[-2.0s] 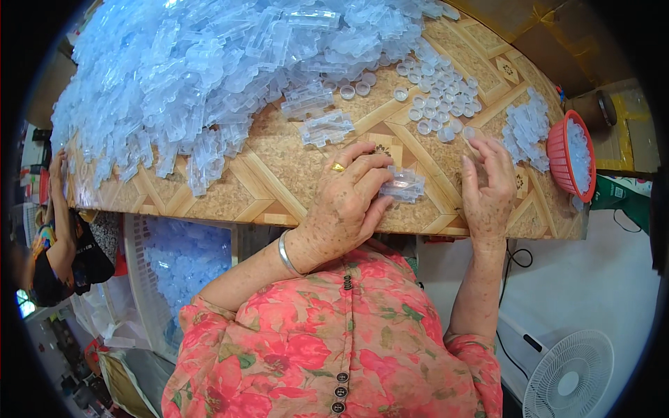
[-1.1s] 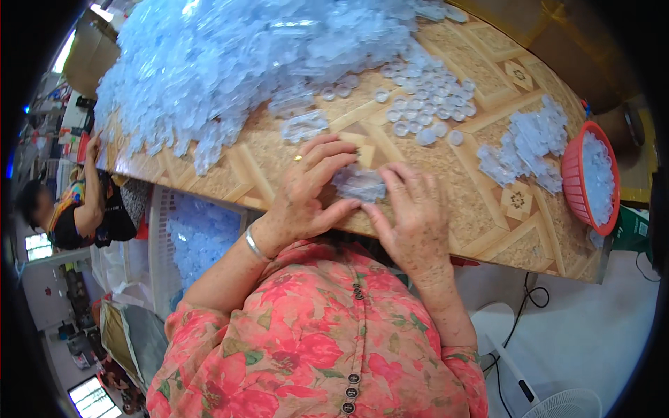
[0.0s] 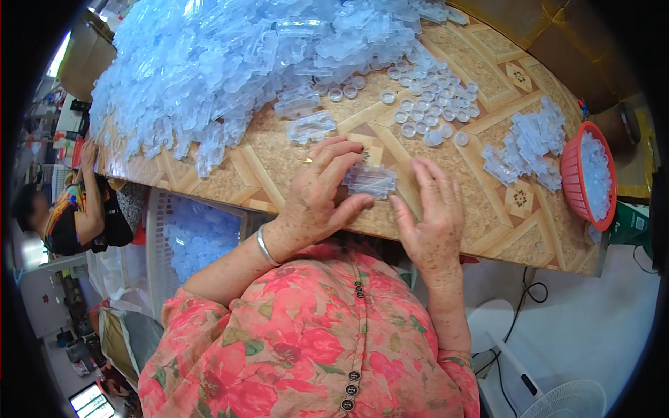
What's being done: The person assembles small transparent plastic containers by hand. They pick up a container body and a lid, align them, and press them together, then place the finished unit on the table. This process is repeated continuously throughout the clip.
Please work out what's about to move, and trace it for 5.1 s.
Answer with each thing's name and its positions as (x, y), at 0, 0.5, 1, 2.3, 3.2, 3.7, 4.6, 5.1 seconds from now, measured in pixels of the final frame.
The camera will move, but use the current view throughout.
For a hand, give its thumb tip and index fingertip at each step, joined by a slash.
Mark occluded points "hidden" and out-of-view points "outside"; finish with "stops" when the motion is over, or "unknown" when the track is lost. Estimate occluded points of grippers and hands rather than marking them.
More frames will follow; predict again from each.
clear plastic half-shell: (370, 181) (373, 181) (372, 180) (379, 158) (407, 138) (408, 140) (408, 142) (404, 138)
clear plastic half-shell: (499, 165) (499, 165) (499, 165) (499, 165) hidden hidden (499, 173) (440, 173)
left hand: (368, 198)/(362, 157) (367, 199)/(363, 160) (363, 195)/(361, 162) (375, 175)/(365, 145) (403, 150)/(418, 133) (381, 116)/(416, 128) (385, 126)/(420, 124) (381, 127)/(418, 114)
right hand: (396, 199)/(416, 160) (406, 195)/(423, 159) (401, 195)/(419, 161) (419, 186)/(428, 157) (465, 156)/(478, 133) (438, 154)/(446, 135) (495, 194)/(508, 186) (437, 220)/(438, 193)

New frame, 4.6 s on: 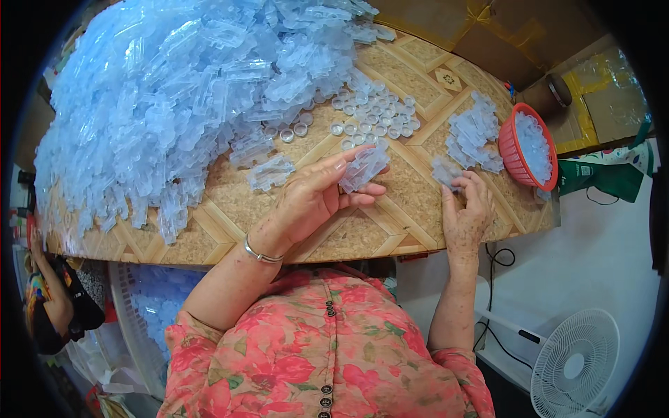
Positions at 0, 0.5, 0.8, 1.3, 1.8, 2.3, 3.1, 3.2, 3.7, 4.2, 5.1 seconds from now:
clear plastic half-shell: (364, 167) (360, 165) (361, 160) (379, 155) (376, 176) (380, 185) (380, 194) (379, 196) (380, 198) (383, 205) (384, 191)
clear plastic half-shell: (446, 172) (398, 189) (396, 191) (407, 193) (389, 194) (383, 192) (380, 199) (379, 201) (378, 202) (380, 210) (381, 196)
left hand: (343, 159)/(369, 148) (340, 161)/(366, 139) (348, 165)/(372, 140) (370, 167)/(384, 130) (367, 183)/(385, 144) (371, 195)/(386, 155) (372, 203)/(391, 164) (372, 208)/(390, 166) (373, 211)/(395, 167) (376, 216)/(399, 172) (383, 220)/(391, 162)
right hand: (446, 190)/(456, 180) (401, 228)/(398, 206) (411, 222)/(408, 173) (401, 205)/(403, 161) (377, 217)/(407, 161) (371, 213)/(400, 161) (366, 218)/(399, 172) (366, 219)/(399, 173) (365, 217)/(400, 177) (366, 224)/(404, 187) (364, 217)/(401, 174)

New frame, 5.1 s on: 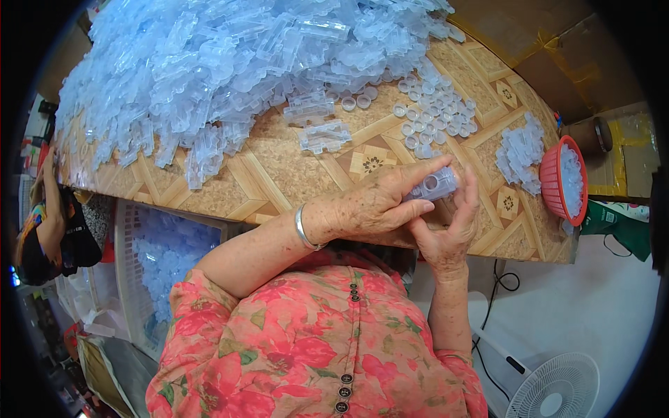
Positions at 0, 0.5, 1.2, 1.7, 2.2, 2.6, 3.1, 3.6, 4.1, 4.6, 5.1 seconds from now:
clear plastic half-shell: (435, 184) (424, 193) (425, 194) (427, 192) (420, 189) (426, 191) (430, 198) (430, 198) (422, 185) (402, 221) (164, 238)
clear plastic half-shell: (437, 187) (426, 195) (426, 196) (428, 195) (421, 191) (427, 193) (431, 200) (432, 200) (425, 187) (404, 224) (166, 239)
small round clear cap: hidden (437, 156) (458, 163) (458, 186) (433, 190) (435, 194) (432, 199) (430, 201) (434, 189) (412, 225) (169, 236)
left hand: (429, 212)/(450, 157) (417, 203)/(429, 176) (415, 206)/(427, 179) (413, 204)/(426, 175) (413, 200)/(421, 175) (429, 195)/(429, 163) (430, 195)/(439, 184) (431, 191)/(441, 163) (416, 194)/(431, 169) (389, 233)/(407, 212) (160, 242)/(156, 220)
right hand: (406, 205)/(454, 171) (426, 209)/(441, 182) (443, 176)/(452, 156) (451, 195)/(461, 181) (429, 198)/(442, 183) (443, 186)/(448, 171) (436, 190)/(422, 187) (435, 187)/(425, 191) (428, 197)/(427, 174) (410, 232)/(419, 211) (423, 208)/(430, 185)

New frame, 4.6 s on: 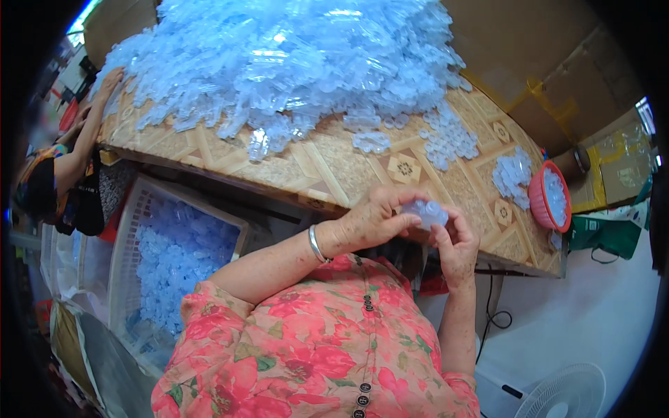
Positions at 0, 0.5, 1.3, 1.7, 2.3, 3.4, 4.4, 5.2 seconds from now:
clear plastic half-shell: (424, 213) (200, 207) hidden hidden hidden hidden hidden hidden
clear plastic half-shell: (425, 215) (201, 208) hidden hidden hidden hidden hidden hidden
small round clear cap: (434, 212) (204, 207) hidden hidden hidden hidden hidden hidden
clear plastic half-shell: (371, 142) (371, 142) (374, 139) (367, 149) (420, 191) (428, 190) (430, 186) (424, 162)
left hand: (416, 218)/(430, 201) (194, 210)/(198, 187) (354, 161)/(364, 139) (358, 153)/(374, 127) (407, 198)/(422, 169) (411, 199)/(425, 169) (416, 197)/(427, 170) (423, 173)/(423, 152)
right hand: (428, 226)/(435, 210) (439, 207)/(443, 191) (431, 213)/(433, 200) (429, 215)/(431, 203) (435, 213)/(437, 202) (456, 194)/(460, 184) (510, 198)/(517, 192) (497, 216)/(494, 199)

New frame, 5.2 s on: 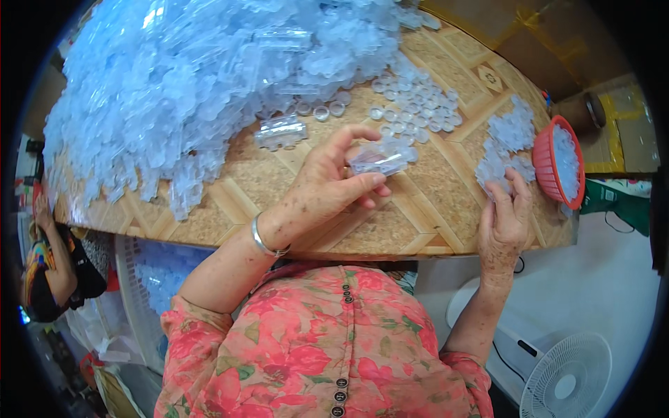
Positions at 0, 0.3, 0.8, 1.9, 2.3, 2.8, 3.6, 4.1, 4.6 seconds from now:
clear plastic half-shell: (379, 158) (379, 153) (382, 147) (391, 177) (401, 196) (417, 208) (493, 163) (489, 167) (489, 167)
clear plastic half-shell: (493, 173) (415, 186) (412, 190) (484, 163) (511, 146) hidden hidden hidden hidden
clear plastic half-shell: (280, 132) (280, 132) (280, 132) (280, 132) (280, 132) (280, 132) (280, 132) (294, 150) (355, 187)
left hand: (380, 175)/(378, 140) (380, 173)/(383, 137) (359, 139)/(381, 124) (392, 192)/(404, 159) (384, 211)/(404, 167) (384, 219)/(396, 186) (366, 194)/(379, 167) (288, 174)/(283, 134) (343, 203)/(348, 171)
right hand: (492, 201)/(487, 183) (435, 224)/(427, 207) (403, 214)/(428, 163) (503, 176)/(475, 155) (536, 158)/(529, 144) (397, 225)/(411, 187) (468, 197)/(482, 170) (465, 198)/(475, 176) (399, 217)/(400, 186)

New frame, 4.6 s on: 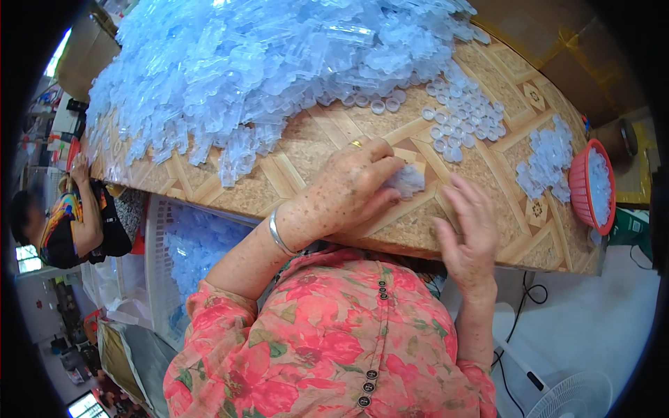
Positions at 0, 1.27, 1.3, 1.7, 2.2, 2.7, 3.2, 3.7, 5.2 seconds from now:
clear plastic half-shell: (529, 180) (529, 180) (529, 180) (526, 189) (489, 190) (483, 187) (471, 170) (467, 174) (466, 186)
clear plastic half-shell: (403, 181) (442, 202) (440, 202) (428, 182) (460, 155) (458, 148) (464, 167) (464, 177) (464, 189)
left hand: (390, 194)/(399, 164) (428, 215)/(447, 180) (427, 215)/(444, 180) (424, 166)/(420, 159) (448, 149)/(457, 144) (432, 130)/(453, 133) (451, 156)/(475, 145) (460, 169)/(478, 148) (461, 195)/(481, 163)
right hand: (440, 217)/(446, 186) (446, 223)/(463, 192) (445, 222)/(462, 192) (522, 200)/(533, 191) (482, 230)/(486, 217) (468, 202)/(500, 166) (437, 200)/(492, 149) (439, 204)/(487, 153) (434, 206)/(490, 168)

